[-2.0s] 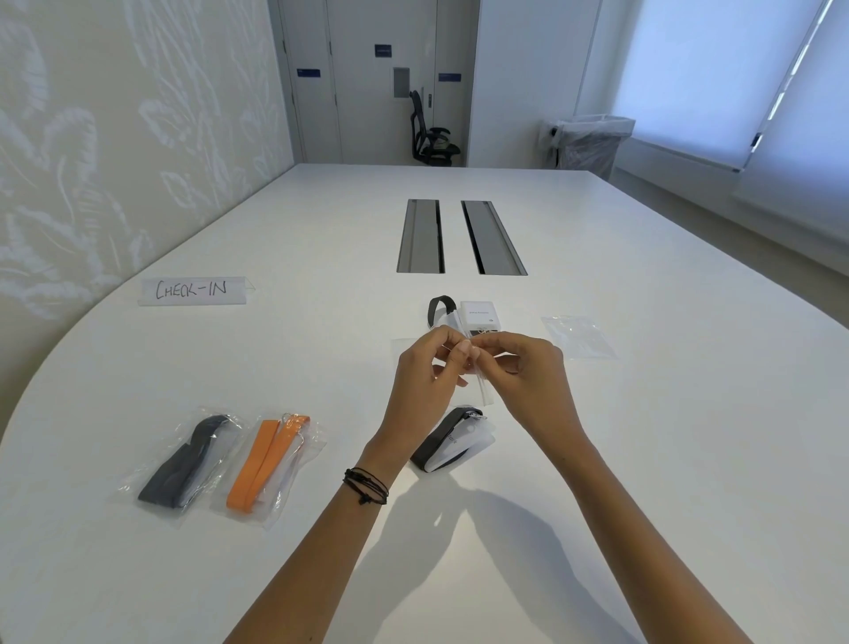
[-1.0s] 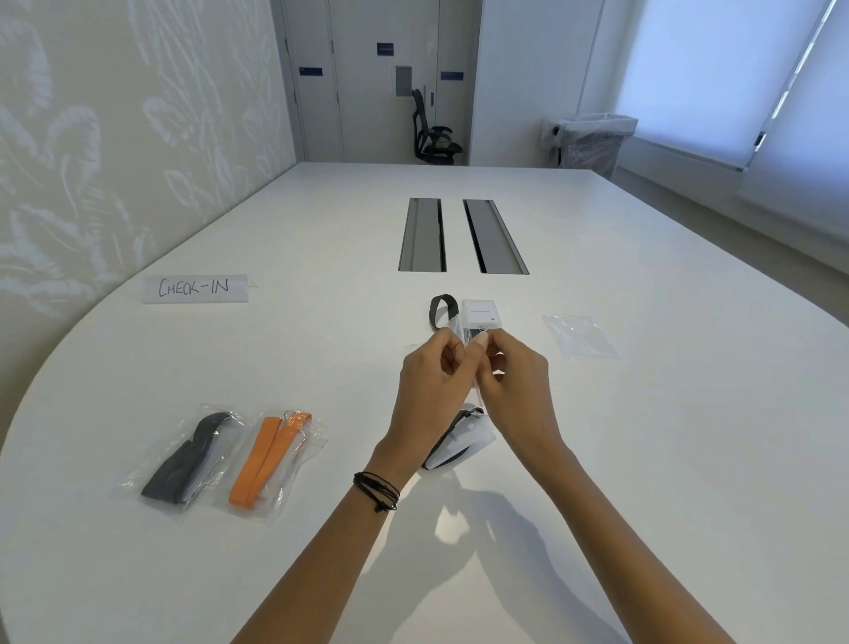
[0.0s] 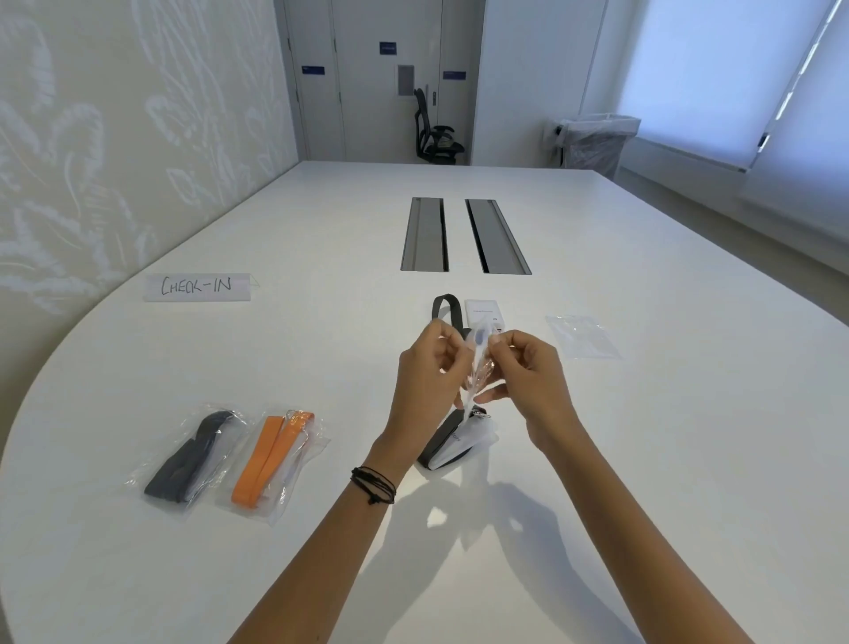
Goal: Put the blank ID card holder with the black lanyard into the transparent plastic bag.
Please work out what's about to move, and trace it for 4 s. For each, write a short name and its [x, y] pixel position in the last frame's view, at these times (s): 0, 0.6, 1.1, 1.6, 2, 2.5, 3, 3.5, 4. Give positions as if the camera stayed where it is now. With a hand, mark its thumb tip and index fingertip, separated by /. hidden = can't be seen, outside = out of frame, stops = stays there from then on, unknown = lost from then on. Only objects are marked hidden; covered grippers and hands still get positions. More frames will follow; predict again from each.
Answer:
transparent plastic bag: [478, 364] [465, 350] [420, 314] [416, 312] [421, 317] [423, 323] [423, 347] [444, 368] [444, 378]
ID card holder with black lanyard: [455, 440] [455, 440] [455, 440] [445, 446] [448, 454] [467, 459] [482, 364] [463, 348] [452, 367]
left hand: [466, 347]/[458, 353] [439, 352]/[444, 320] [377, 332]/[394, 288] [373, 332]/[388, 286] [376, 336]/[395, 290] [380, 340]/[400, 296] [383, 346]/[410, 316] [411, 370]/[432, 343] [422, 361]/[448, 350]
right hand: [492, 337]/[480, 361] [490, 367]/[488, 376] [461, 388]/[483, 403] [444, 428]/[479, 414] [447, 437]/[487, 422] [462, 435]/[487, 427] [492, 347]/[515, 342] [470, 345]/[498, 318] [453, 365]/[456, 345]

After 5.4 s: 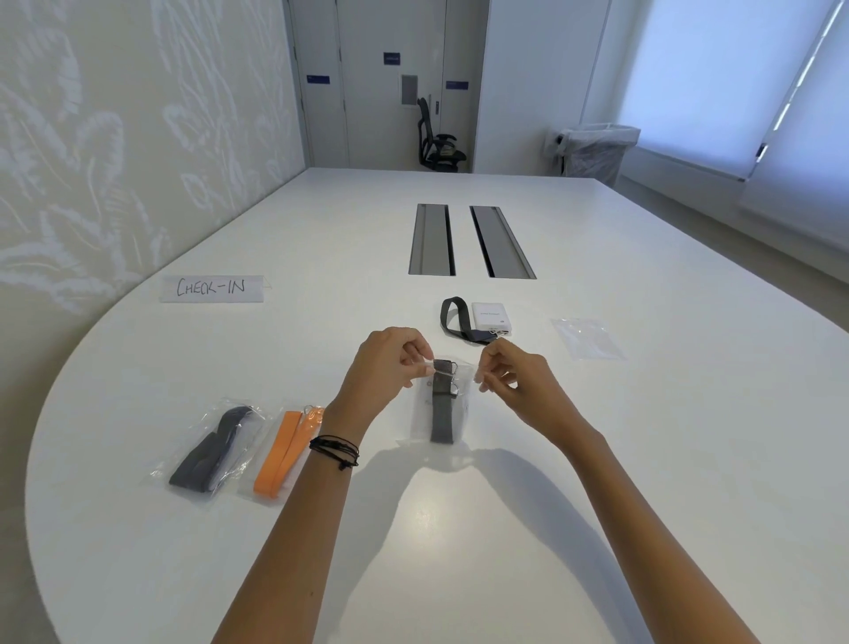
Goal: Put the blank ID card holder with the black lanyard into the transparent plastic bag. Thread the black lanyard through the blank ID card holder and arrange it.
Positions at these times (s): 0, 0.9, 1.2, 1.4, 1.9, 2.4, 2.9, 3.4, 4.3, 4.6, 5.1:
transparent plastic bag: [446, 402] [414, 385] [358, 411] [313, 439] [304, 459] [326, 460] [325, 468] stops
ID card holder with black lanyard: [444, 402] [415, 384] [361, 411] [317, 439] [311, 458] [327, 462] stops
ID card holder with black lanyard: [478, 320] [478, 320] [478, 320] [478, 320] [478, 320] [478, 320] [479, 308] [474, 326] [501, 431] [518, 439] [519, 403]
left hand: [432, 368]/[429, 361] [399, 341]/[387, 350] [346, 345]/[333, 364] [314, 370]/[301, 386] [297, 403]/[295, 409] [321, 406]/[318, 412] [317, 382]/[318, 388] [384, 392]/[386, 397] [464, 410]/[464, 388] [493, 433]/[499, 390] [491, 370]/[492, 368]
right hand: [484, 374]/[483, 368] [458, 359]/[455, 367] [407, 375]/[404, 382] [367, 402]/[368, 409] [357, 426]/[355, 430] [452, 345]/[447, 338] [460, 344]/[470, 323] [472, 358]/[471, 356] [532, 405]/[537, 438] [543, 416]/[535, 408] [520, 403]/[517, 378]

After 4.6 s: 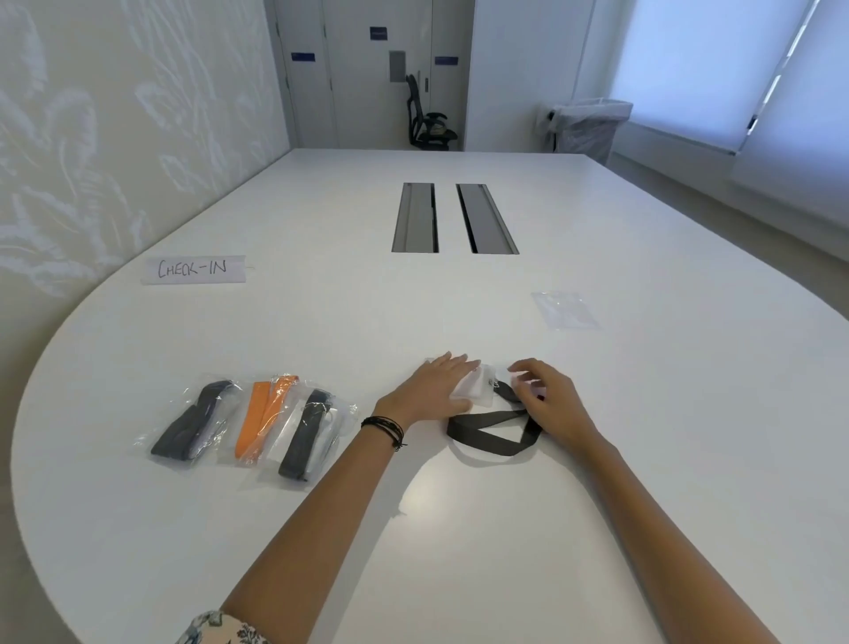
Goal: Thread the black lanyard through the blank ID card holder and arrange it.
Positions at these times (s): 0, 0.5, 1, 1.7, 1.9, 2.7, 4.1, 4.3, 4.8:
ID card holder with black lanyard: [486, 401] [483, 365] [438, 302] [439, 282] [451, 304] [433, 337] [422, 304] [412, 302] [426, 298]
left hand: [468, 400]/[475, 359] [463, 339]/[465, 337] [423, 283]/[428, 285] [426, 271]/[435, 255] [437, 288]/[449, 275] [433, 324]/[438, 324] [412, 295]/[408, 278] [399, 292]/[384, 257] [412, 292]/[421, 284]
right hand: [515, 382]/[508, 375] [492, 370]/[491, 346] [465, 311]/[462, 298] [450, 334]/[443, 335] [462, 328]/[449, 322] [516, 289]/[498, 279] [427, 352]/[415, 335] [427, 350]/[415, 330] [457, 333]/[441, 311]

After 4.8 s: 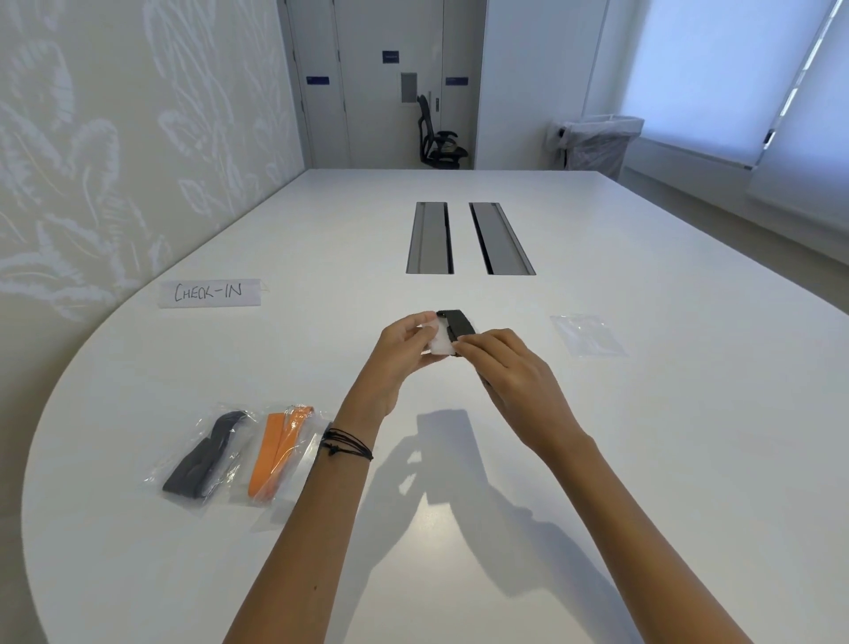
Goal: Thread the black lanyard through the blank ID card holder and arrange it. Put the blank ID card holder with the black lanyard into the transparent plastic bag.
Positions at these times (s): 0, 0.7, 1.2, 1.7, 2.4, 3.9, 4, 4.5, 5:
ID card holder with black lanyard: [450, 333] [480, 372] [467, 374] [455, 380] [478, 428] [478, 443] stops
transparent plastic bag: [586, 335] [586, 335] [586, 335] [586, 335] [586, 335] [503, 355] [498, 351] [486, 342] [486, 342]
left hand: [433, 323]/[441, 314] [477, 352]/[489, 355] [462, 342]/[462, 348] [445, 343]/[449, 348] [485, 403]/[472, 375] [464, 347]/[468, 353] [464, 344]/[466, 350] [471, 336]/[480, 339] [478, 343]/[482, 339]
right hand: [480, 367]/[463, 344] [510, 344]/[498, 332] [492, 360]/[482, 344] [475, 396]/[453, 379] [568, 356]/[563, 343] [562, 337]/[543, 327] [542, 336]/[529, 323] [483, 350]/[477, 339] [485, 351]/[482, 344]

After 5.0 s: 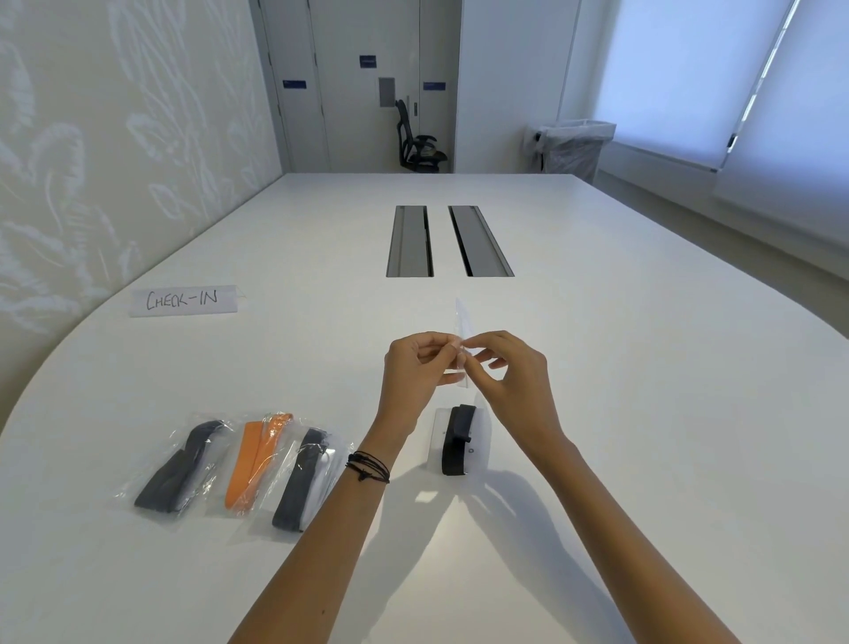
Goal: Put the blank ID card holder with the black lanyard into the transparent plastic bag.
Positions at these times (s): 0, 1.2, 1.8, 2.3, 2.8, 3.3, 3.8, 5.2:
ID card holder with black lanyard: [458, 444] [458, 444] [457, 443] [458, 440] [482, 338] [471, 343] [460, 350] [453, 391]
transparent plastic bag: [464, 343] [460, 344] [438, 334] [431, 342] [434, 392] [442, 375] [444, 379] [453, 393]
left hand: [455, 344]/[460, 340] [442, 348]/[439, 321] [404, 355]/[414, 321] [400, 360]/[418, 320] [400, 364]/[421, 341] [418, 370]/[440, 347] [423, 370]/[438, 345] [420, 367]/[447, 352]
right hand: [462, 352]/[460, 345] [486, 361]/[486, 357] [449, 422]/[462, 401] [449, 433]/[459, 409] [487, 333]/[500, 319] [477, 342]/[488, 325] [471, 346]/[471, 332] [457, 385]/[458, 366]

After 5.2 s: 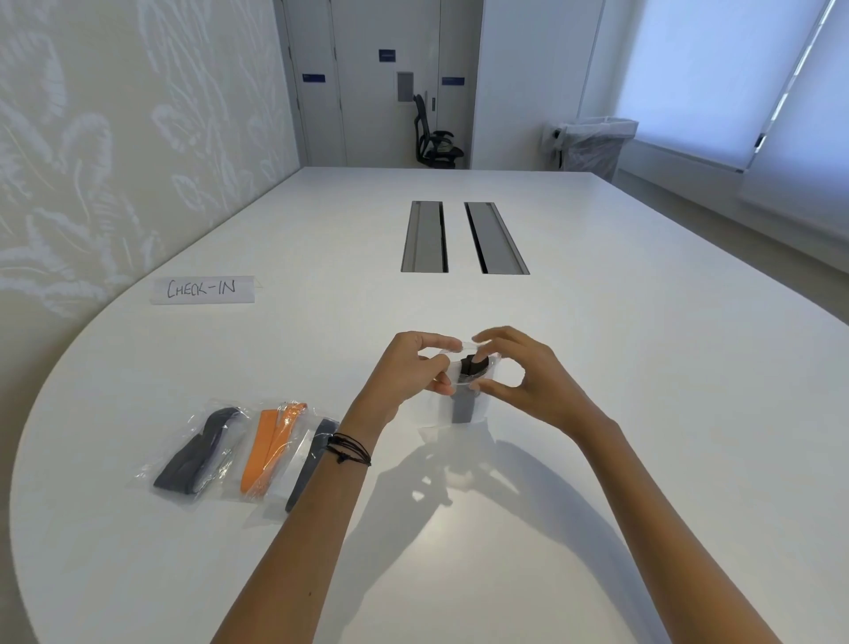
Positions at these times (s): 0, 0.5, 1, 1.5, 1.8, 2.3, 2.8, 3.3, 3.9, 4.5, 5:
ID card holder with black lanyard: [467, 386] [463, 394] [465, 388] [467, 389] [467, 391] [472, 387] [464, 396] [467, 391] [475, 398] [474, 404] [473, 413]
transparent plastic bag: [467, 389] [463, 397] [461, 396] [466, 394] [467, 394] [470, 390] [461, 399] [461, 397] [474, 401] [474, 405] [470, 415]
left hand: [435, 362]/[462, 347] [429, 363]/[460, 353] [447, 363]/[467, 353] [429, 361]/[459, 354] [458, 370]/[459, 373] [455, 357]/[448, 362] [457, 377]/[455, 372] [451, 383]/[450, 387] [457, 365]/[449, 372] [454, 362]/[451, 365] [458, 368]/[458, 371]
right hand: [471, 381]/[473, 362] [461, 389]/[453, 374] [444, 396]/[469, 394] [477, 374]/[475, 365] [487, 382]/[488, 382] [497, 364]/[497, 366] [462, 403]/[470, 397] [462, 400]/[468, 408] [494, 372]/[493, 373] [509, 373]/[501, 377] [484, 379]/[488, 379]

